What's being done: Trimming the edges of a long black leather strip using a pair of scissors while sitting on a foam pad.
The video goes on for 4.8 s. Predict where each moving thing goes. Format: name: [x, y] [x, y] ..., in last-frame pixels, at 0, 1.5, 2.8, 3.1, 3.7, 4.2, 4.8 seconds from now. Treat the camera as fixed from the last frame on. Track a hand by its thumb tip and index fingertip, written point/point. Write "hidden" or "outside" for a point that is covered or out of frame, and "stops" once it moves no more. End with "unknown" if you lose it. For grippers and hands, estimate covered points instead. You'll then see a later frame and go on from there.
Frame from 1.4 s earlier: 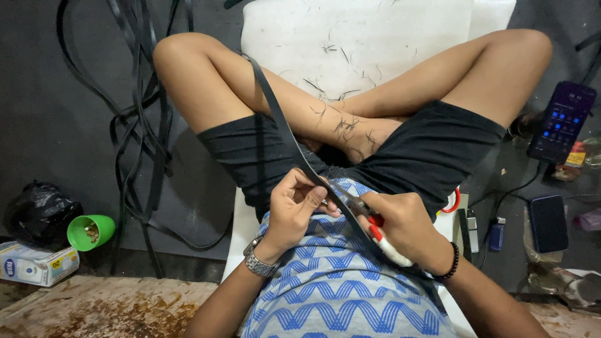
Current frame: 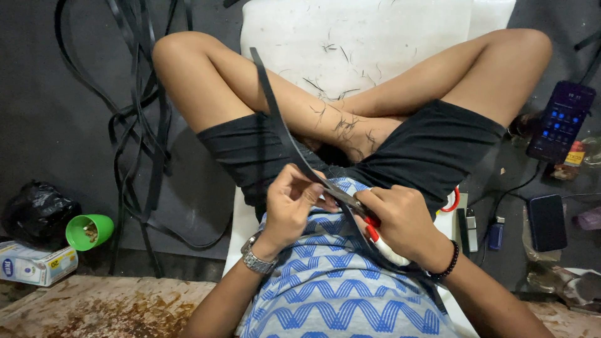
red and white handled scissors: [365, 218] [362, 217] [386, 208] [365, 219] [363, 216] [377, 214] [395, 210]
left hand: [319, 184]/[317, 184] [307, 175]/[302, 174] [285, 162]/[287, 159] [302, 170]/[300, 169] [317, 183]/[314, 183] [320, 185]/[317, 183] [270, 150]/[270, 145]
right hand: [355, 214]/[360, 208] [353, 216]/[360, 209] [363, 208]/[369, 208] [355, 218]/[356, 206] [350, 214]/[356, 207] [357, 210]/[358, 211] [374, 213]/[375, 207]

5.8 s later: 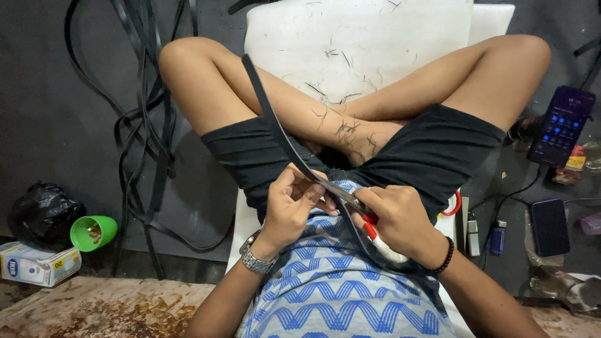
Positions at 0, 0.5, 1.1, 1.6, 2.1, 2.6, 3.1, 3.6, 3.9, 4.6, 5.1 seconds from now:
long black leather strip: [316, 179] [330, 181] [318, 178] [316, 174] [318, 176] [323, 180] [324, 185] [330, 191] [336, 195] [335, 200] [342, 207]
red and white handled scissors: [365, 216] [377, 214] [387, 213] [366, 216] [367, 216] [366, 214] stops
left hand: [323, 184]/[320, 186] [331, 187]/[328, 184] [295, 162]/[298, 157] [310, 173]/[311, 171] [314, 177]/[317, 175] [320, 183]/[322, 177] [306, 171]/[308, 169] [316, 181]/[318, 178] [323, 185]/[324, 182] [308, 174]/[310, 174] [325, 188]/[324, 188]
right hand: [352, 212]/[359, 206] [354, 211]/[355, 208] [373, 208]/[374, 201] [358, 215]/[362, 208] [357, 213]/[362, 206] [356, 210]/[364, 207] [354, 214]/[360, 209] [350, 209]/[358, 204] [353, 209]/[361, 205] [349, 211]/[358, 209] [350, 209]/[355, 202]

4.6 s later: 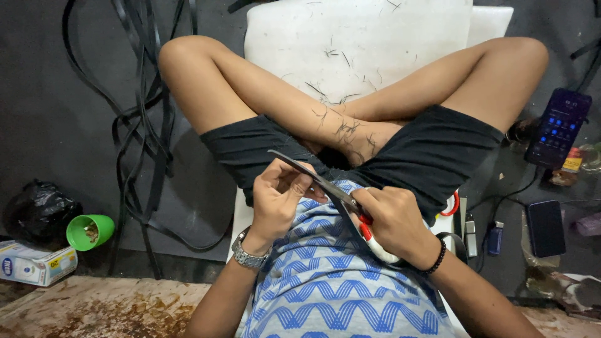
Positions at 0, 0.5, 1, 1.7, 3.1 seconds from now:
long black leather strip: [336, 200] [343, 207] [346, 211] [342, 199] [366, 214]
red and white handled scissors: [361, 215] [362, 214] [367, 215] [372, 216] [436, 158]
left hand: [309, 174]/[311, 175] [326, 188]/[325, 189] [334, 194]/[333, 195] [317, 177]/[318, 177] [310, 170]/[316, 159]
right hand: [350, 212]/[358, 209] [350, 210]/[356, 202] [354, 211]/[358, 203] [349, 211]/[352, 211] [426, 166]/[444, 147]

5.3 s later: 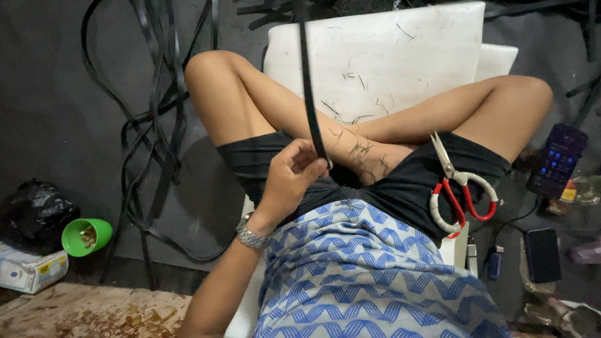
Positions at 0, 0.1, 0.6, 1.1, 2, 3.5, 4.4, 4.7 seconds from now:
long black leather strip: [306, 75] [295, 66] [307, 82] [302, 93] [308, 105] [303, 109] [306, 115] [311, 118]
red and white handled scissors: [454, 183] [454, 183] [448, 183] [390, 229] [384, 232] [389, 239] stops
left hand: [327, 163]/[325, 155] [325, 154]/[321, 149] [340, 172]/[335, 161] [345, 197]/[332, 170] [352, 208]/[336, 177] [337, 188]/[326, 178] [343, 202]/[335, 187] [350, 207]/[343, 193]

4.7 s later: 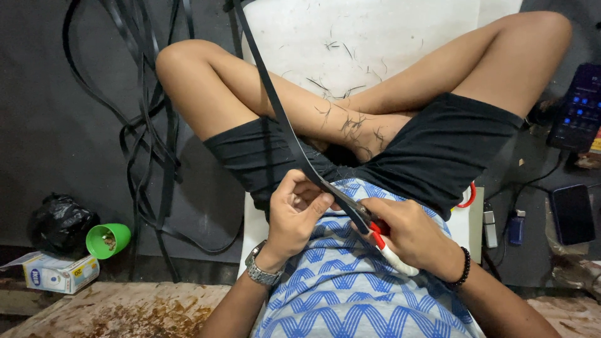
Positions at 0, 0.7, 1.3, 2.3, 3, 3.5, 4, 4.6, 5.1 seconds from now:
long black leather strip: [277, 105] [287, 102] [268, 116] [268, 123] [277, 128] [279, 132] [289, 135] [319, 126] [322, 127]
red and white handled scissors: [372, 225] [382, 212] [385, 229] [390, 230] [374, 229] [374, 228] [374, 224] [402, 203] [418, 200]
left hand: [331, 195]/[323, 181] [342, 192]/[335, 181] [304, 170]/[301, 162] [307, 178]/[304, 172] [322, 187]/[312, 186] [323, 188]/[316, 184] [327, 193]/[323, 188] [359, 182]/[353, 180] [297, 119]/[305, 117]
right hand: [361, 229]/[356, 213] [362, 214]/[362, 210] [369, 232]/[366, 215] [377, 235]/[367, 225] [362, 228]/[369, 227] [362, 227]/[366, 223] [363, 224]/[363, 216] [380, 206]/[385, 215] [398, 197]/[396, 204]

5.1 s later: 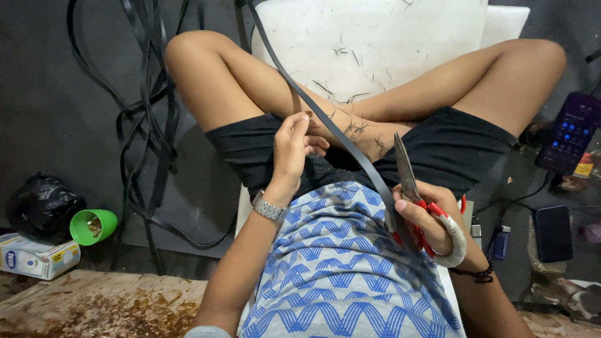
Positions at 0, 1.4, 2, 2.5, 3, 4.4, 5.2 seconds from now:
long black leather strip: [331, 127] [322, 126] [291, 131] [291, 135] [302, 138] [306, 148] [308, 148]
red and white handled scissors: [418, 205] [400, 215] [393, 210] [379, 223] [377, 220] [381, 218] [375, 214]
left hand: [305, 118]/[312, 117] [329, 157]/[336, 160] [314, 171]/[311, 152] [322, 175]/[316, 160] [332, 185]/[327, 171] [330, 175]/[326, 178] [332, 178]/[327, 180]
right hand: [399, 200]/[396, 208] [378, 213]/[380, 217] [378, 211]/[378, 196] [366, 229]/[363, 209] [366, 216]/[366, 207] [369, 215]/[374, 209] [362, 211]/[368, 205]

